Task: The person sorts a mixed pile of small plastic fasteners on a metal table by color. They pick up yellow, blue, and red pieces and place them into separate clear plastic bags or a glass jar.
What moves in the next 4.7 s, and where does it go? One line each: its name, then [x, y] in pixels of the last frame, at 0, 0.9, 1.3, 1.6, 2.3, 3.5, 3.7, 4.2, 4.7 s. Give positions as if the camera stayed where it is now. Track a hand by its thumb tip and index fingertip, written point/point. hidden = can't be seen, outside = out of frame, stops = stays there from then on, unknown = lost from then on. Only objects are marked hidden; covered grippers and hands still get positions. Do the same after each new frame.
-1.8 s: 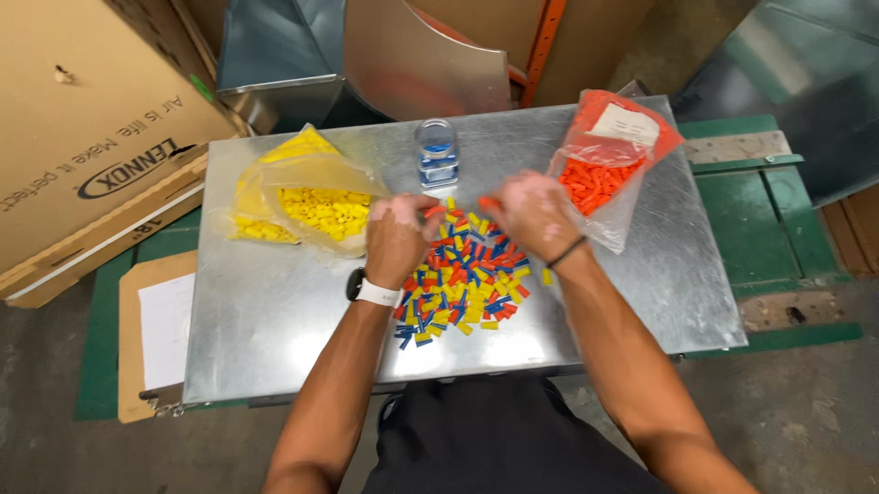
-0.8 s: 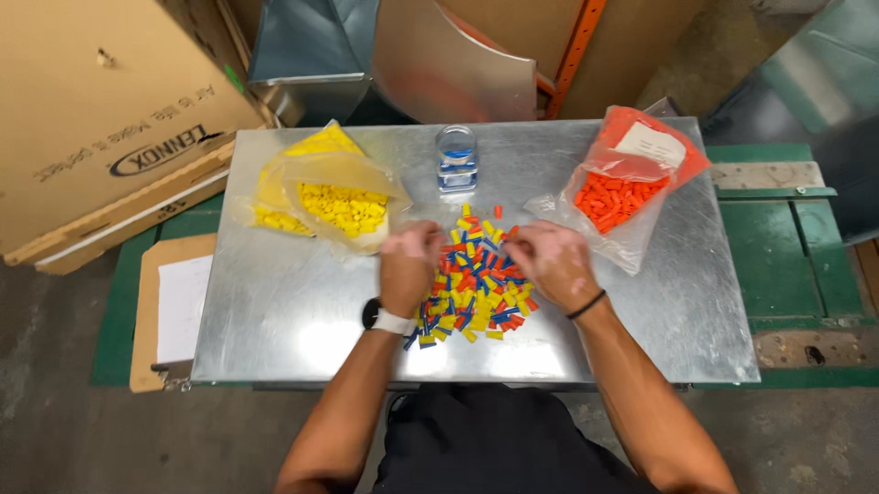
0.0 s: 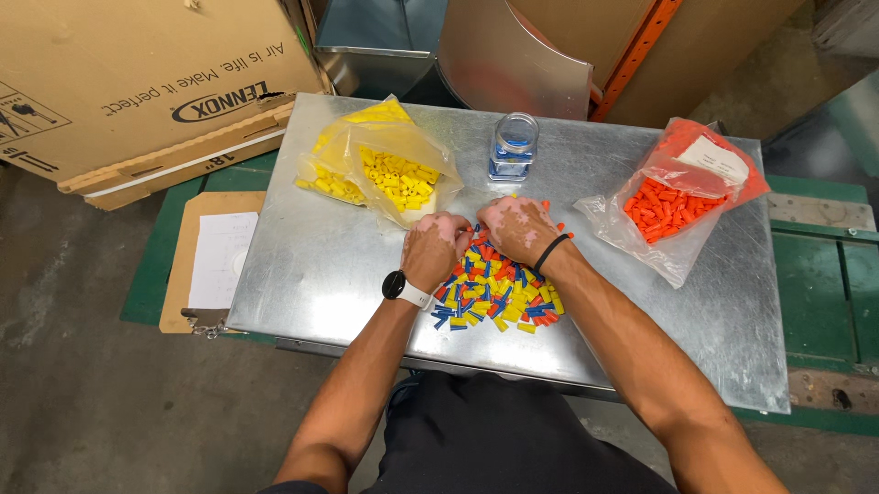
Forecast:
left hand: [467, 233]/[468, 229] [540, 231]/[542, 225] [669, 191]/[664, 186] [577, 217]/[576, 219] [567, 258]/[567, 250] [559, 226]/[558, 219] [565, 218]/[562, 216] [681, 219]/[675, 216] [570, 188]/[577, 185]
right hand: [489, 226]/[493, 228] [693, 230]/[696, 229] [690, 259]/[689, 265] [579, 269]/[577, 264] [711, 222]/[714, 222] [652, 233]/[659, 223] [579, 244]/[578, 233] [726, 218]/[728, 214] [628, 253]/[628, 249]

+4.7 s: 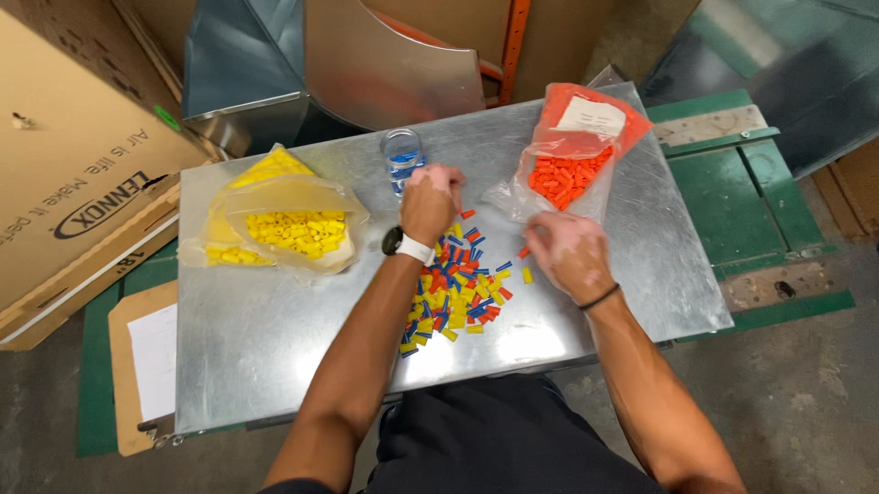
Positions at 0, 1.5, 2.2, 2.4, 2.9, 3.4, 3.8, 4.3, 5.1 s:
left hand: [464, 184]/[470, 179] [462, 205]/[450, 205] [429, 221]/[432, 221] [435, 215]/[436, 213] [580, 165]/[568, 162] [480, 220]/[473, 214] [477, 236]/[470, 220] [580, 177]/[567, 175] [416, 243]/[417, 242]
right hand: [531, 230]/[531, 226] [517, 236]/[527, 240] [436, 226]/[437, 223] [445, 225]/[451, 222] [595, 183]/[597, 178] [514, 249]/[517, 243] [550, 195]/[541, 191] [588, 215]/[579, 212] [453, 249]/[452, 247]

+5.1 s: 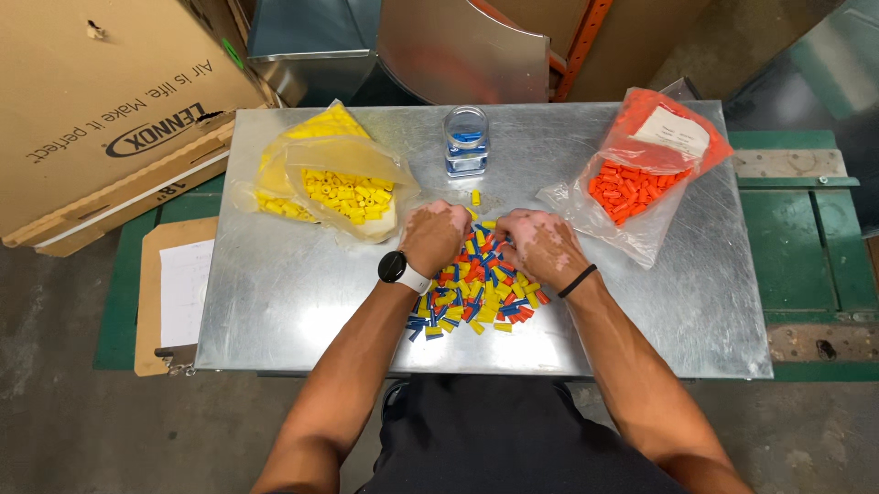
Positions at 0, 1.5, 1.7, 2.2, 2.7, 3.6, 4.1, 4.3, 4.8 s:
plastic bag of yellow fasteners: [331, 176] [331, 176] [331, 176] [331, 176] [331, 176] [331, 176] [331, 176] [331, 176] [315, 156]
left hand: [465, 231]/[464, 230] [502, 226]/[497, 221] [502, 229]/[494, 215] [506, 236]/[501, 231] [636, 196]/[632, 188] [440, 198]/[438, 198] [319, 175]/[332, 173] [315, 180]/[333, 179] [333, 201]/[340, 205]
right hand: [504, 246]/[503, 244] [514, 250]/[522, 245] [518, 256]/[521, 250] [520, 261]/[525, 257] [652, 212]/[662, 205] [477, 204]/[477, 194] [383, 238]/[383, 234] [353, 193]/[350, 185] [424, 196]/[423, 190]

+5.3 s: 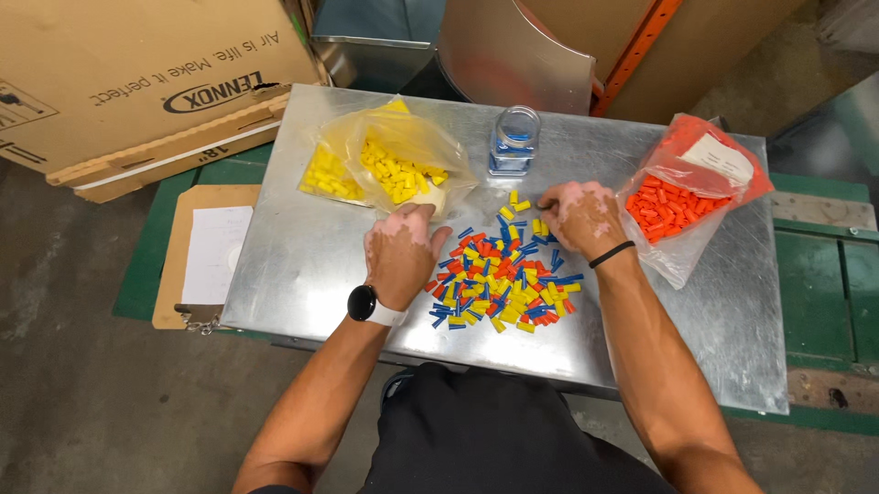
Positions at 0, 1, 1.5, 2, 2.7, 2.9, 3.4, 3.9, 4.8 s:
small yellow fastener: hidden hidden hidden hidden [535, 222] [529, 225] [538, 212] [423, 157] hidden
left hand: [437, 224]/[432, 212] [397, 193]/[396, 202] [500, 204]/[507, 207] [402, 164]/[388, 152] [509, 225]/[508, 224] [517, 230]/[505, 215] [524, 234]/[506, 218] [527, 234]/[508, 229] [444, 173]/[420, 172]
right hand: [542, 207]/[538, 203] [461, 155]/[474, 160] [521, 190]/[519, 189] [466, 218]/[472, 211] [529, 226]/[538, 217] [523, 231]/[531, 221] [533, 219]/[534, 212] [411, 163]/[412, 151] [612, 195]/[616, 215]

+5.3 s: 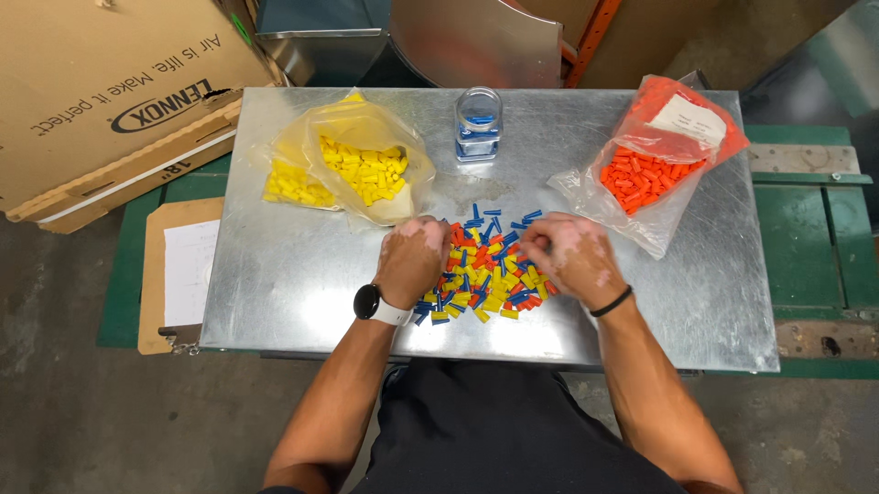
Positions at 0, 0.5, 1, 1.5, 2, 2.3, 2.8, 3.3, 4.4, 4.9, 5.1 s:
small blue fastener: hidden hidden hidden hidden hidden hidden hidden hidden [528, 218] [527, 217] [508, 140]
left hand: [446, 241]/[446, 245] [457, 264]/[456, 252] [453, 254]/[449, 240] [392, 197]/[390, 204] [424, 222]/[423, 226] [431, 225]/[431, 232] [489, 88]/[475, 87] [475, 131]/[473, 122] [484, 111]/[476, 102] [489, 214]/[480, 205] [490, 212]/[483, 204]
right hand: [523, 248]/[526, 249] [465, 251]/[476, 248] [469, 242]/[478, 238] [412, 184]/[420, 180] [496, 212]/[497, 211] [501, 192]/[504, 190] [510, 133]/[515, 140] [497, 213]/[499, 206] [538, 222]/[532, 216] [524, 225]/[539, 218] [511, 159]/[520, 151]

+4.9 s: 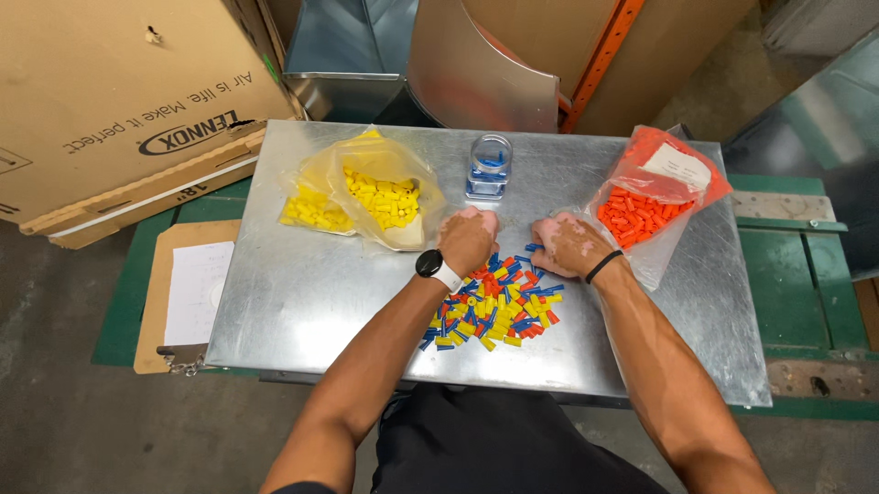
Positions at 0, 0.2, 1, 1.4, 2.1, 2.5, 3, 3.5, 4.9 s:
small blue fastener: [533, 247] [517, 175] hidden hidden hidden hidden hidden hidden hidden
left hand: [496, 243]/[488, 234] [497, 241]/[491, 233] [487, 199]/[494, 199] [481, 243]/[482, 242] [495, 171]/[491, 168] [475, 242]/[474, 246] [487, 193]/[487, 193] [484, 217]/[489, 218] [463, 239]/[461, 238]
right hand: [530, 254]/[544, 248] [520, 192]/[528, 186] [504, 145]/[503, 138] [505, 245]/[501, 247] [524, 141]/[531, 141] [490, 227]/[497, 223] [494, 237]/[506, 230] [502, 160]/[505, 154] [498, 181]/[499, 175]

